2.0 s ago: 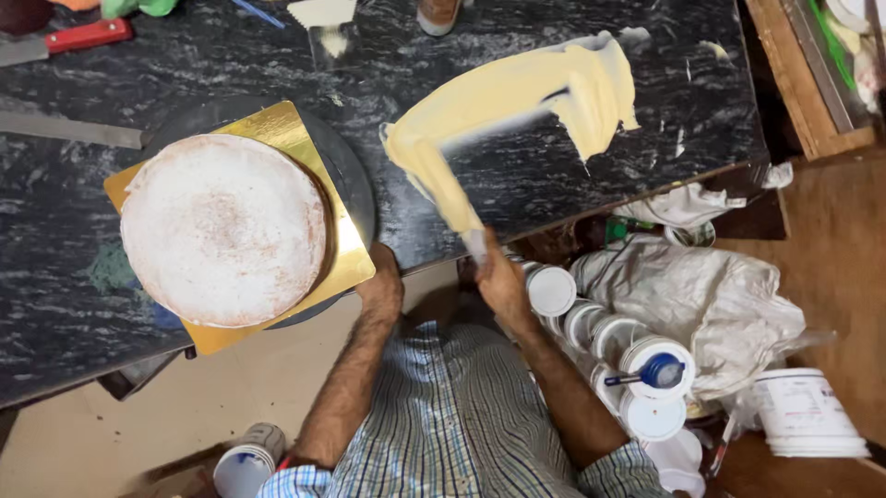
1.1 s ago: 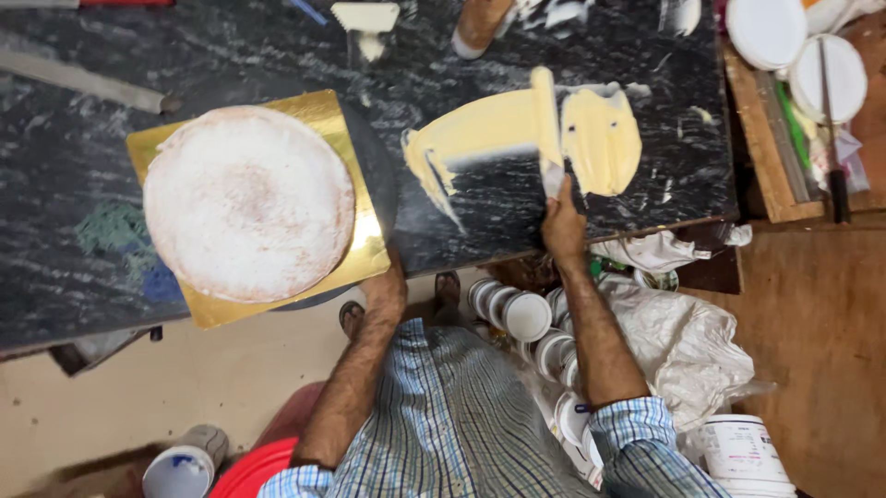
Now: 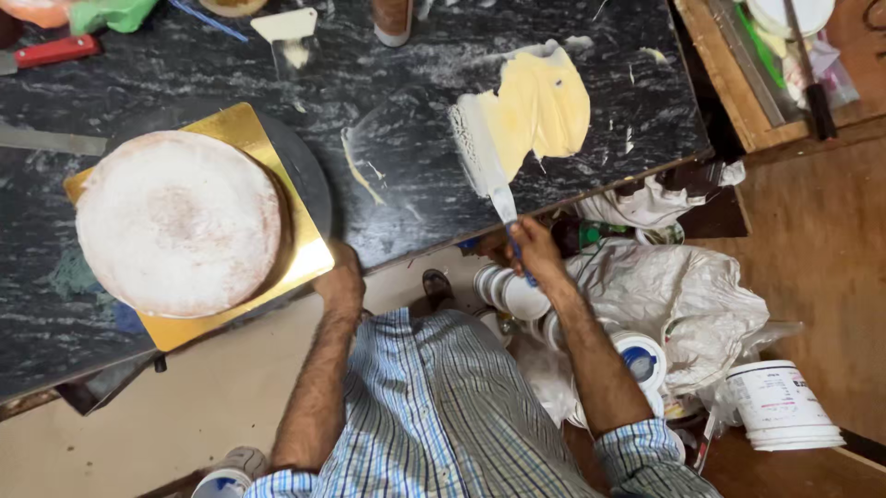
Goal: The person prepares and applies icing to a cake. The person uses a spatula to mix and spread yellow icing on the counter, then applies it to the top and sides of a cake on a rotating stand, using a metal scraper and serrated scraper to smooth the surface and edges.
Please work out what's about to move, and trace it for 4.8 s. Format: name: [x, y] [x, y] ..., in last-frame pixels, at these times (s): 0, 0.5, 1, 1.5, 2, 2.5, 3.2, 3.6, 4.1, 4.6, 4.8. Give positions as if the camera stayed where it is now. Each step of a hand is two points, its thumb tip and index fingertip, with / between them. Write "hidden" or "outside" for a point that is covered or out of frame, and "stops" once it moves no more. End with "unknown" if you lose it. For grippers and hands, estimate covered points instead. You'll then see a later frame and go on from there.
blue-handled metal icing spatula: [498, 191] [616, 159] [472, 178] [554, 158] [442, 232] [272, 232] [265, 246] [462, 142] [450, 160] [261, 237] [255, 252]
round cake on square gold board: [183, 224] [183, 224] [170, 219] [175, 220] [198, 202] [225, 200] [214, 181] [201, 208] [187, 190] [224, 195] [221, 196]
dark round cake turntable: [215, 214] [215, 214] [202, 208] [206, 218] [221, 223] [246, 213] [237, 199] [220, 223] [208, 210] [243, 211] [242, 210]
left hand: [347, 269]/[333, 250] [296, 316]/[290, 319] [105, 319]/[130, 281] [135, 312]/[134, 284] [146, 303]/[125, 292] [156, 302]/[141, 281] [246, 327]/[221, 302] [184, 325]/[186, 315] [167, 315]/[173, 298] [233, 323]/[229, 305] [274, 331]/[255, 304]
right hand: [504, 229]/[496, 220] [608, 198]/[617, 174] [497, 223]/[495, 196] [583, 210]/[573, 183] [463, 269]/[456, 239] [345, 273]/[314, 248] [351, 293]/[315, 271] [482, 201]/[485, 166] [473, 213]/[470, 181] [328, 279]/[297, 253] [323, 289]/[286, 267]

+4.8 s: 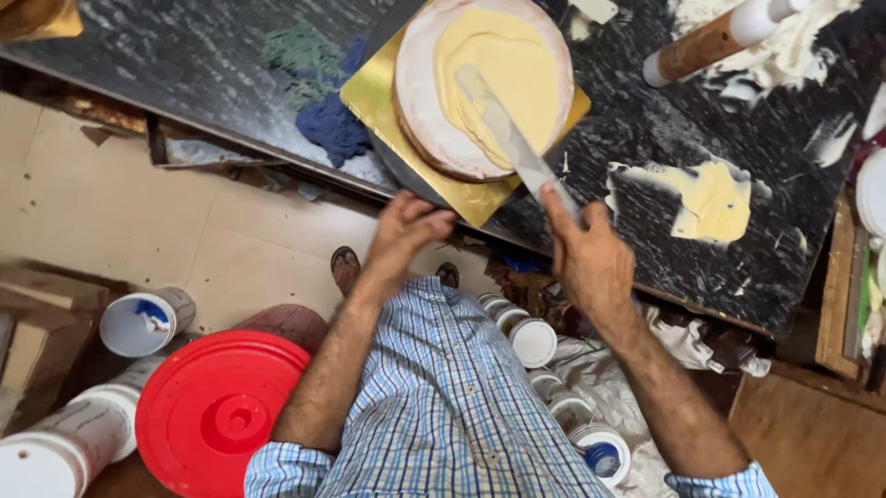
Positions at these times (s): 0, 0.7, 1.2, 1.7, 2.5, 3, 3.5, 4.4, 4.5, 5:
blue-handled metal icing spatula: [526, 159] [544, 169] [525, 170] [513, 172] [555, 156] [531, 150] [558, 150] [502, 150] [493, 158] [717, 243]
round cake on square gold board: [480, 89] [491, 91] [478, 86] [484, 87] [479, 74] [480, 69] [471, 99] [471, 76] [474, 82] [467, 82]
dark round cake turntable: [465, 111] [470, 114] [455, 107] [470, 108] [463, 94] [462, 92] [459, 122] [455, 97] [457, 103] [470, 106]
left hand: [439, 226]/[429, 191] [421, 222]/[412, 177] [425, 217]/[414, 182] [437, 230]/[432, 182] [436, 209]/[406, 168] [442, 237]/[438, 186] [324, 84]/[344, 89] [466, 230]/[457, 192] [484, 269]/[489, 224] [426, 211]/[418, 206]
right hand: [547, 228]/[544, 190] [568, 245]/[567, 206] [550, 247]/[550, 207] [541, 250]/[539, 208] [569, 230]/[570, 194] [550, 225]/[551, 187] [575, 220]/[579, 185] [523, 232]/[526, 192] [514, 237]/[515, 196] [696, 270]/[718, 252]

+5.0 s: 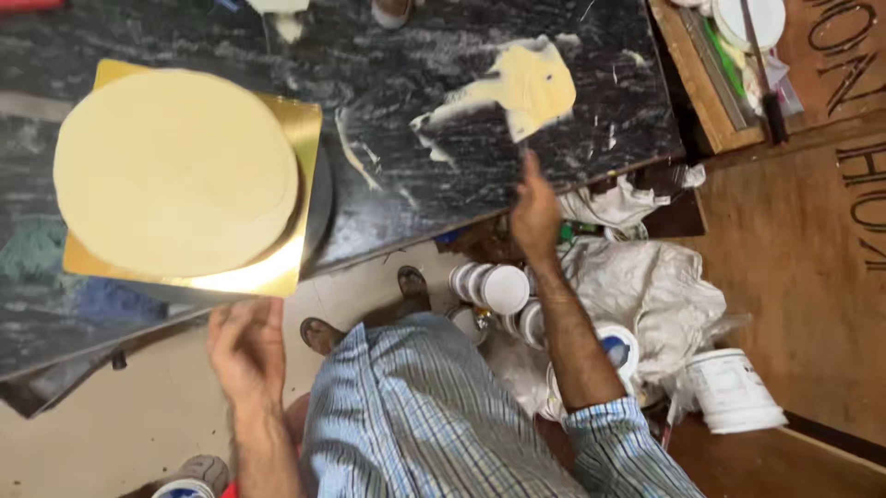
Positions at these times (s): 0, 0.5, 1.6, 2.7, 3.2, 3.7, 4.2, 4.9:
blue-handled metal icing spatula: [525, 145] [502, 196] [516, 186] [133, 322] [143, 262] [388, 301] [555, 159] [528, 153]
round cake on square gold board: [180, 174] [221, 184] [189, 227] [209, 240] [215, 248] [228, 238] [228, 200] [229, 224]
dark round cake turntable: [205, 191] [243, 192] [216, 239] [208, 264] [215, 261] [214, 256] [241, 220] [246, 238]
left hand: [243, 310]/[234, 311] [241, 297]/[232, 271] [198, 331]/[189, 310] [284, 314]/[245, 302] [279, 318]/[249, 295] [252, 310]/[214, 294] [238, 298]/[187, 300] [186, 298]/[168, 292]
right hand: [526, 179]/[529, 153] [517, 228]/[516, 205] [552, 221]/[542, 200] [137, 342]/[117, 333] [136, 294]/[137, 283] [436, 298]/[379, 296] [566, 197]/[567, 176] [560, 186]/[543, 166]

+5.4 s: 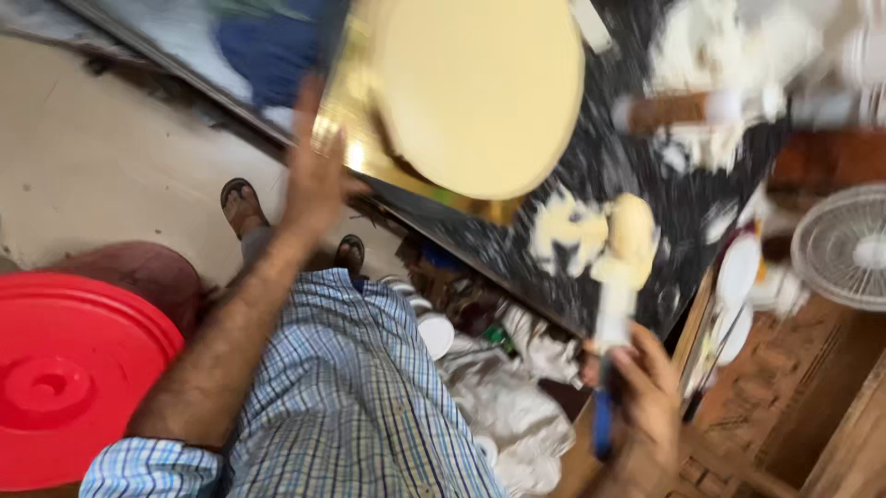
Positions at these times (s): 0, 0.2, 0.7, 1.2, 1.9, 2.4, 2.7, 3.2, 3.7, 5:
blue-handled metal icing spatula: [613, 315] [685, 239] [460, 34] outside [693, 399] [568, 347] [573, 327] [575, 292] [559, 295] [700, 329]
round cake on square gold board: [471, 86] [489, 102] [414, 84] [374, 30] [548, 170] [410, 39] [450, 53] [479, 36] [491, 80] [505, 100]
dark round cake turntable: [429, 111] [434, 105] [374, 56] [342, 10] [507, 161] [404, 75] [446, 87] [455, 64] [480, 111] [457, 122]
left hand: [341, 132]/[302, 80] [382, 170]/[358, 117] [359, 135]/[346, 76] [340, 111]/[303, 44] [400, 92]/[387, 41] outside [302, 134]/[322, 97] [327, 112]/[364, 87] [363, 88]/[384, 54] [355, 90]/[371, 104]
right hand: [617, 351]/[617, 319] [744, 315]/[748, 247] [533, 88]/[469, 42] outside [656, 403]/[657, 335] [546, 408]/[569, 385] [561, 351]/[578, 340] [533, 339]/[564, 320] [539, 323]/[536, 310] [711, 395]/[708, 344]

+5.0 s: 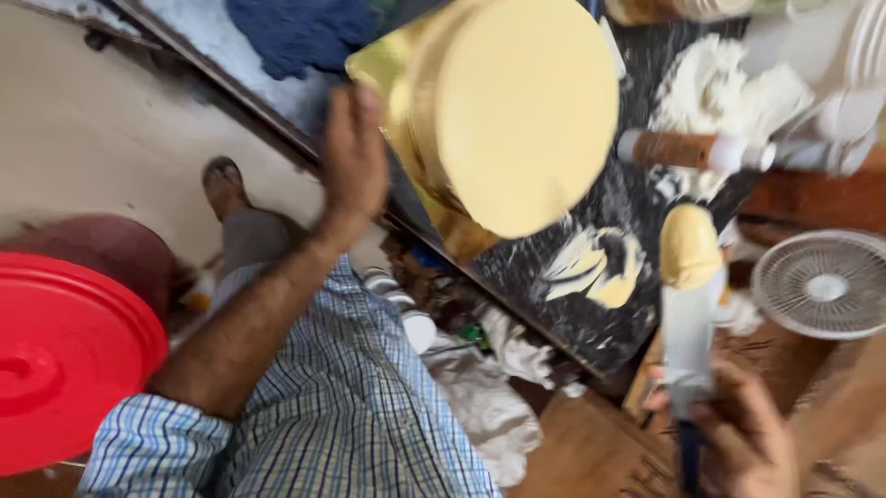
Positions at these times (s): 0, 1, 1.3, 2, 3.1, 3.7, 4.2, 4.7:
blue-handled metal icing spatula: [688, 346] [516, 138] [493, 197] [618, 357] [556, 338] [545, 341] [551, 357] [679, 299]
round cake on square gold board: [512, 113] [448, 143] [453, 142] [506, 165] [406, 78] [412, 88] [433, 135] [530, 148]
dark round cake turntable: [464, 131] [419, 105] [422, 104] [470, 188] [407, 105] [411, 118] [423, 161] [491, 137]
left hand: [365, 95]/[379, 108] [398, 141]/[402, 150] [401, 111]/[418, 116] [409, 111]/[417, 91] [308, 89]/[331, 91] [311, 91]/[334, 80] [328, 73]/[333, 72] [420, 118]/[425, 114]
right hand: [696, 410]/[695, 361] [588, 201]/[522, 158] [566, 229]/[508, 189] [608, 407]/[620, 386] [547, 359]/[557, 339] [541, 370]/[554, 349] [555, 379]/[556, 360] [713, 345]/[716, 308]

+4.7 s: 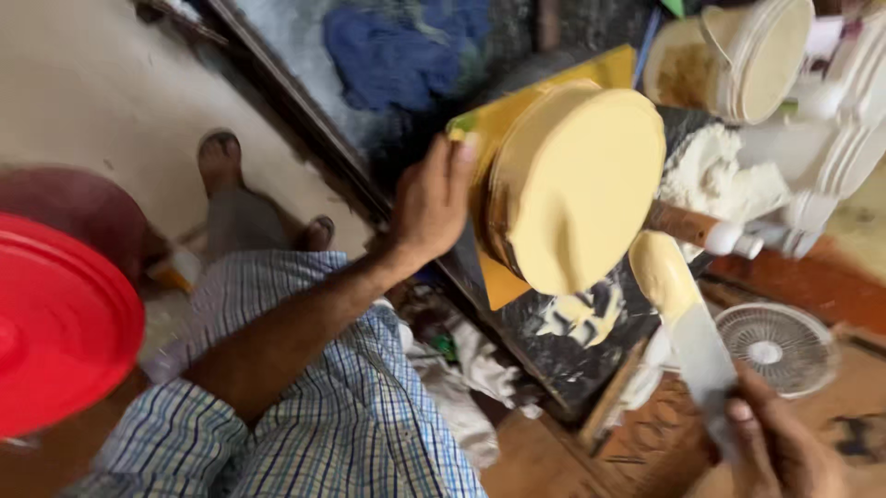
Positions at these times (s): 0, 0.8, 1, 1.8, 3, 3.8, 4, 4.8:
blue-handled metal icing spatula: [700, 349] [552, 188] [597, 139] [644, 405] [575, 343] [673, 309] [574, 255] [568, 263]
round cake on square gold board: [574, 187] [525, 164] [536, 163] [575, 199] [519, 161] [564, 215] [555, 220] [549, 212]
dark round cake turntable: [533, 169] [488, 131] [501, 120] [534, 202] [511, 185] [512, 191] [505, 176] [509, 171]
left hand: [460, 141]/[460, 134] [467, 147]/[468, 143] [473, 142]/[473, 132] [473, 113]/[473, 105] [458, 231]/[443, 182] [460, 227]/[461, 224] [468, 233]/[465, 216] [482, 220]/[476, 208]
right hand: [736, 400]/[738, 361] [627, 231]/[567, 194] [652, 216]/[594, 176] [660, 465]/[665, 435] [565, 371]/[575, 353] [726, 382]/[724, 331] [660, 316]/[606, 261] [644, 302]/[585, 256]

